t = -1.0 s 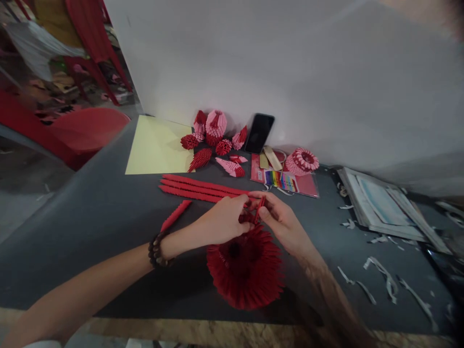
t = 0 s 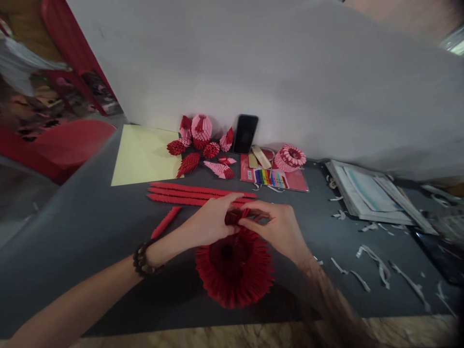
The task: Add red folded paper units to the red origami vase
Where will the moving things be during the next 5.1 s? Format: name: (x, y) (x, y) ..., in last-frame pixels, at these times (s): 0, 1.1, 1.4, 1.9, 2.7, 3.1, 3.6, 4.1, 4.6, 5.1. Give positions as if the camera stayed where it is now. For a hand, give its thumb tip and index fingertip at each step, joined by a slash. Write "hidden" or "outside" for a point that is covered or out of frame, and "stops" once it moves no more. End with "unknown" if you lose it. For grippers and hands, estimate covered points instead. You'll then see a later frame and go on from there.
small bunch of red folded paper units: (246, 213) (270, 219) (271, 212) (265, 215) (269, 216) (265, 215) (265, 214) (266, 213) (270, 210) (270, 212)
left hand: (239, 230)/(249, 196) (239, 228)/(250, 190) (239, 226)/(247, 215) (242, 227)/(246, 218) (240, 225)/(241, 221) stops
right hand: (242, 221)/(239, 208) (251, 212)/(250, 217) (253, 210)/(250, 211) (246, 214)/(243, 215) (249, 216)/(249, 214) (247, 213)/(249, 212) unknown

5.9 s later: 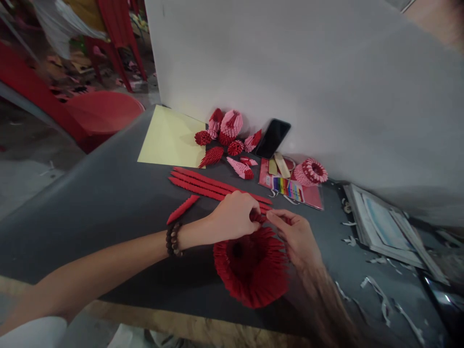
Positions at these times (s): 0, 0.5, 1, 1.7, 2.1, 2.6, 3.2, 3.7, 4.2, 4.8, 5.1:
small bunch of red folded paper units: (284, 220) (289, 223) (287, 227) (275, 220) (269, 218) (272, 218) (282, 218) (282, 218) (281, 218) (284, 220) (280, 223)
left hand: (261, 224)/(260, 221) (258, 227)/(260, 221) (255, 227)/(264, 218) (258, 223)/(256, 220) (257, 224)/(255, 220) (259, 224)/(256, 221) (260, 223)/(259, 224) (256, 222)/(253, 222) (256, 224)/(254, 223) (256, 225)/(252, 224) (250, 226)/(254, 223)
right hand: (267, 213)/(267, 214) (265, 217)/(266, 212) (266, 220)/(265, 218) (277, 215)/(272, 210) (273, 212)/(267, 212) (273, 212)/(269, 211) (268, 215)/(268, 214) (269, 214)/(268, 215) (269, 213)/(268, 217) (266, 216)/(266, 213) (261, 220)/(264, 215)

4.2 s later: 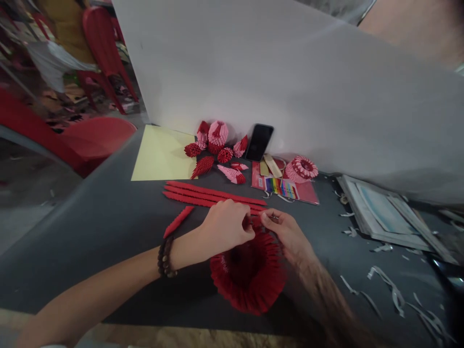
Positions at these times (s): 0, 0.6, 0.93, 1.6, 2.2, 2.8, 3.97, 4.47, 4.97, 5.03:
small bunch of red folded paper units: (272, 218) (274, 221) (271, 223) (273, 225) (270, 216) (280, 229) (283, 221) stops
left hand: (248, 227)/(247, 227) (249, 229)/(245, 228) (244, 230)/(247, 227) (257, 232)/(251, 229) (254, 234)/(257, 225) (252, 232)/(249, 230) (253, 228)/(253, 224) stops
right hand: (260, 215)/(261, 219) (256, 218)/(258, 216) (252, 223)/(255, 217) (257, 223)/(256, 219) (275, 212)/(264, 213) (257, 221)/(256, 219) (263, 216)/(263, 216) unknown

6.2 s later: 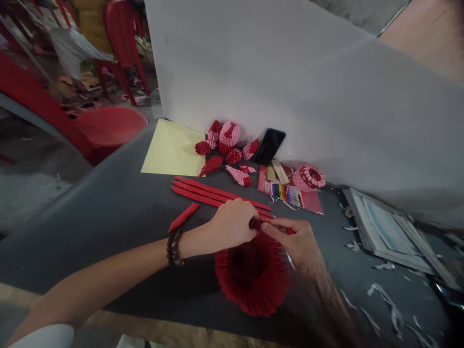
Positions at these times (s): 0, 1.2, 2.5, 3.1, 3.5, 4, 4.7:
small bunch of red folded paper units: (287, 230) (287, 231) (288, 224) (273, 225) (271, 228) (269, 227) (267, 227)
right hand: (262, 224)/(262, 224) (262, 225)/(262, 224) (280, 222)/(275, 212) (275, 222)/(273, 216) (273, 222)/(271, 220) (272, 222)/(270, 219) (269, 223)/(268, 221)

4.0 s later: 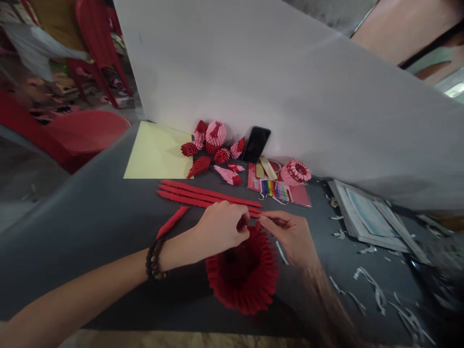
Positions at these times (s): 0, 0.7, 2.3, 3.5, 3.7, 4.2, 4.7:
red origami vase: (242, 271) (241, 272) (241, 270) (270, 289) stops
short strip of stacked red paper units: (173, 221) (173, 221) (173, 221) (178, 218) (178, 208) (256, 236) (237, 239)
small bunch of red folded paper units: (258, 225) (256, 225) (250, 221) hidden hidden hidden hidden
left hand: (243, 230)/(247, 226) (244, 229)/(246, 224) (239, 232)/(248, 223) (174, 222)/(178, 221) (183, 210)/(187, 206) (272, 251)/(274, 235) (248, 247)/(244, 240)
right hand: (260, 220)/(258, 217) (257, 221)/(257, 219) (254, 223)/(254, 222) (303, 207)/(284, 210) (302, 218)/(287, 212) (279, 251)/(275, 232) (270, 251)/(252, 239)

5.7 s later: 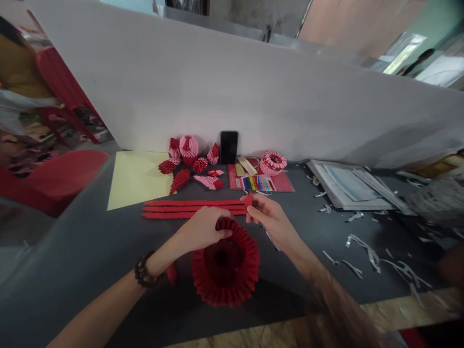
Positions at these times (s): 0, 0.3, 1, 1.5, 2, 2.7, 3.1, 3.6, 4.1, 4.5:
small bunch of red folded paper units: (249, 201) (245, 204) (243, 208) (241, 210) (243, 209) (247, 207) (245, 208) (248, 206) (244, 208) (243, 208)
left hand: (233, 233)/(237, 226) (231, 227)/(232, 223) (232, 232)/(235, 223) (230, 233)/(235, 224) (227, 227)/(236, 214) (230, 229)/(231, 222) (231, 227)/(228, 224) (226, 227)/(231, 220) (226, 225)/(225, 224) (226, 226)/(225, 224)
right hand: (247, 207)/(243, 202) (242, 210)/(242, 206) (236, 215)/(237, 208) (236, 214)/(237, 212) (240, 208)/(240, 205) (242, 207)/(242, 205) (241, 208)/(240, 206) (244, 207)/(243, 204) (241, 209)/(240, 206) (240, 210)/(239, 206)

